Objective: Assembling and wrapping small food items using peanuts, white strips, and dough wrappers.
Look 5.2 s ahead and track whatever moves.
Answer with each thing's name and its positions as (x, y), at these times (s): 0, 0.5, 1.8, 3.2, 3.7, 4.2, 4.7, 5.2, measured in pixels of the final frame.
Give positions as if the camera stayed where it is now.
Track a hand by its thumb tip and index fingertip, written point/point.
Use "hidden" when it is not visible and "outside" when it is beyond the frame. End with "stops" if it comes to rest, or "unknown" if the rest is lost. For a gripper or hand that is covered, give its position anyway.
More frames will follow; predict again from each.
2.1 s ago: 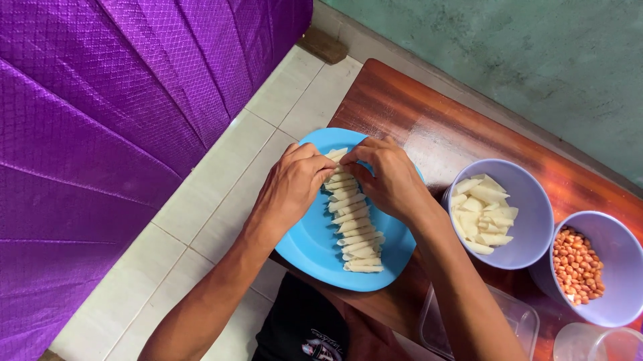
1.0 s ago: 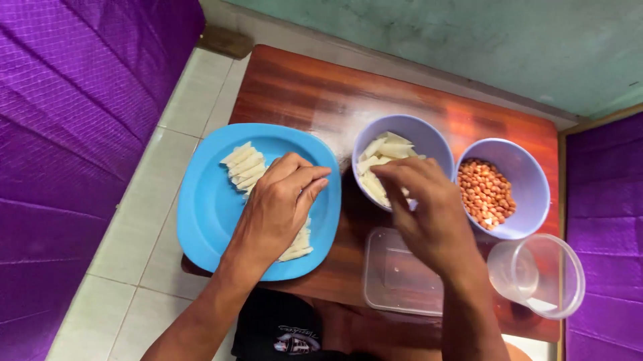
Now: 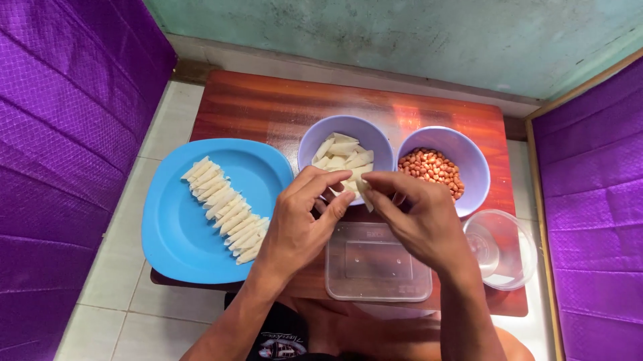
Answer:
thin white dough wrapper: (364, 193) (409, 247) (405, 243) (397, 258) (400, 263) (397, 265) (388, 256) (377, 249)
left hand: (353, 193)/(354, 175) (412, 247)/(400, 247) (400, 245)/(404, 248) (398, 244)/(377, 264) (404, 247)/(383, 273) (404, 247)/(394, 268) (389, 242)/(371, 262) (377, 237)/(370, 255)
right hand: (370, 199)/(357, 182) (413, 249)/(412, 234) (418, 245)/(409, 242) (416, 238)/(407, 265) (418, 240)/(405, 273) (412, 248)/(403, 278) (391, 256)/(394, 277) (378, 262)/(377, 267)

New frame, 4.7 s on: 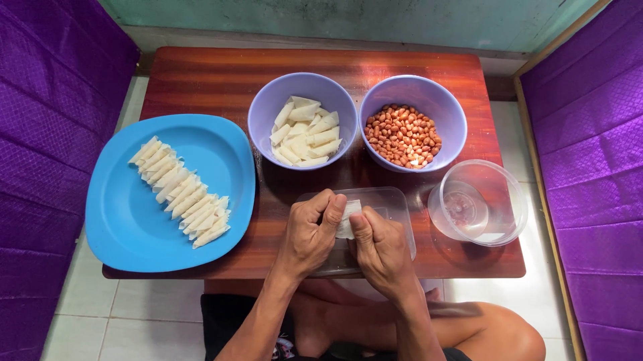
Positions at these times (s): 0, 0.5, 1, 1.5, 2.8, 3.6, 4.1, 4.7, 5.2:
thin white dough wrapper: (349, 218) (337, 211) (346, 209) (356, 209) (355, 221) (354, 225) (354, 202) (345, 200) (348, 200)
left hand: (345, 200)/(331, 226) (332, 197)/(329, 220) (339, 200)/(339, 209) (343, 205)/(348, 201) (355, 212)/(357, 205) (356, 209)/(357, 212) (348, 205)/(352, 205) (346, 207)/(344, 207) (352, 210)/(351, 210)
right hand: (352, 217)/(360, 242) (340, 227)/(340, 232) (363, 214)/(359, 213) (376, 207)/(371, 200) (362, 212)/(363, 196) (362, 214)/(360, 211) (363, 211)/(364, 188) (356, 220)/(354, 211) (355, 218)/(357, 211)

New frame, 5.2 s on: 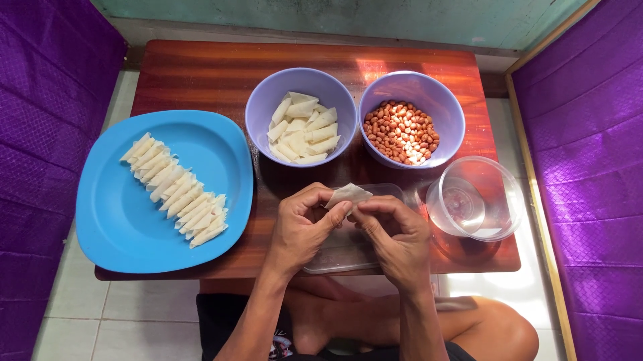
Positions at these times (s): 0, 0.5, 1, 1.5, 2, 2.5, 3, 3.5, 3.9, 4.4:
thin white dough wrapper: (348, 197) (359, 203) (365, 200) (371, 206) (369, 207) (367, 208) (358, 223) stops
left hand: (352, 207)/(350, 207) (352, 206)/(353, 204) (347, 200)/(352, 194) (354, 210)/(354, 203) (356, 212)/(354, 200) (356, 213)/(352, 204) (330, 221)/(333, 213) (351, 240)/(350, 225) (344, 236)/(348, 224) (342, 232)/(345, 219)
right hand: (355, 214)/(357, 207) (366, 203)/(363, 200) (363, 207)/(362, 205) (361, 206)/(362, 202) (358, 208)/(358, 204) (356, 210)/(357, 206) (376, 251)/(364, 220) (371, 246)/(368, 230) (376, 243)/(377, 228) (378, 245)/(376, 225)

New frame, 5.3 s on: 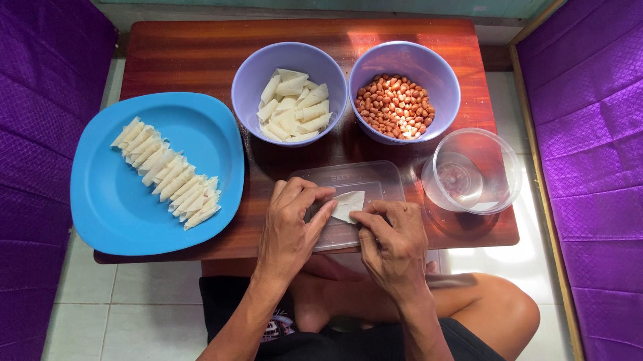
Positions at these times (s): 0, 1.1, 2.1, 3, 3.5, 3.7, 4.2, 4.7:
thin white dough wrapper: (349, 206) (343, 202) (335, 194) (335, 194) (335, 194) (335, 194) (337, 203) (336, 201)
reddish peanut: hidden hidden hidden hidden (380, 80) (380, 91) (345, 202) (337, 202)
left hand: (333, 206)/(333, 192) (338, 210)/(333, 209) (364, 91)/(372, 87) (365, 61)/(371, 58) (366, 70)/(371, 64) (365, 88)/(377, 84) (333, 213)/(331, 209) (331, 213)/(333, 212)
right hand: (362, 226)/(353, 214) (363, 198)/(354, 189) (417, 112)/(407, 101) (376, 105)/(387, 110) (401, 87)/(390, 93) (405, 98)/(380, 90) (352, 202)/(349, 202) (350, 205)/(338, 201)

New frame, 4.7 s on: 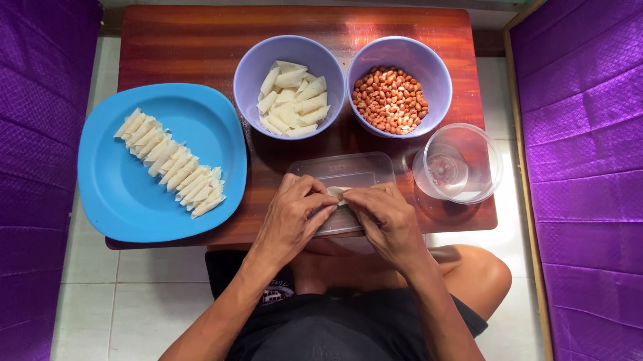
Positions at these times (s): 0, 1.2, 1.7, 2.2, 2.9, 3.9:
thin white dough wrapper: (339, 195) (344, 191) (343, 190) (342, 185) (338, 186) (338, 181)
left hand: (334, 207)/(336, 206) (337, 198)/(333, 198) (335, 202)/(336, 198) (335, 196)/(335, 191) (333, 198)/(333, 197) (333, 191)/(332, 191)
right hand: (352, 201)/(342, 197) (345, 201)/(340, 202) (343, 196)/(342, 197) (342, 194)/(342, 194) stops

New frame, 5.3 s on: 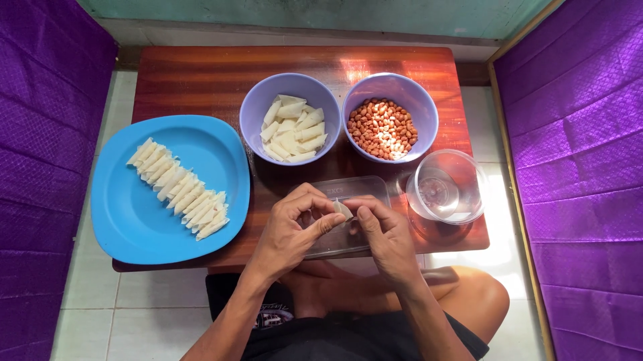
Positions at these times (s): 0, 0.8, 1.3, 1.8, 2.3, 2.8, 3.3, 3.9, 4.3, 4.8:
thin white dough wrapper: (344, 211) (380, 197) (403, 201) (395, 201) (378, 213) (366, 216) (361, 224) (369, 212) (342, 214) (269, 237)
left hand: (343, 221)/(339, 216) (382, 206)/(378, 204) (402, 211)/(399, 207) (401, 214)/(395, 209) (386, 230)/(369, 216) (371, 223)/(376, 217) (356, 218)/(356, 218) (368, 229)/(369, 223) (342, 227)/(340, 200) (262, 241)/(264, 236)
right hand: (360, 207)/(343, 205) (412, 203)/(428, 188) (414, 202)/(416, 191) (409, 208)/(398, 204) (393, 226)/(379, 217) (373, 227)/(364, 225) (366, 233)/(360, 233) (375, 217)/(361, 212) (349, 225)/(341, 219) (276, 240)/(270, 239)

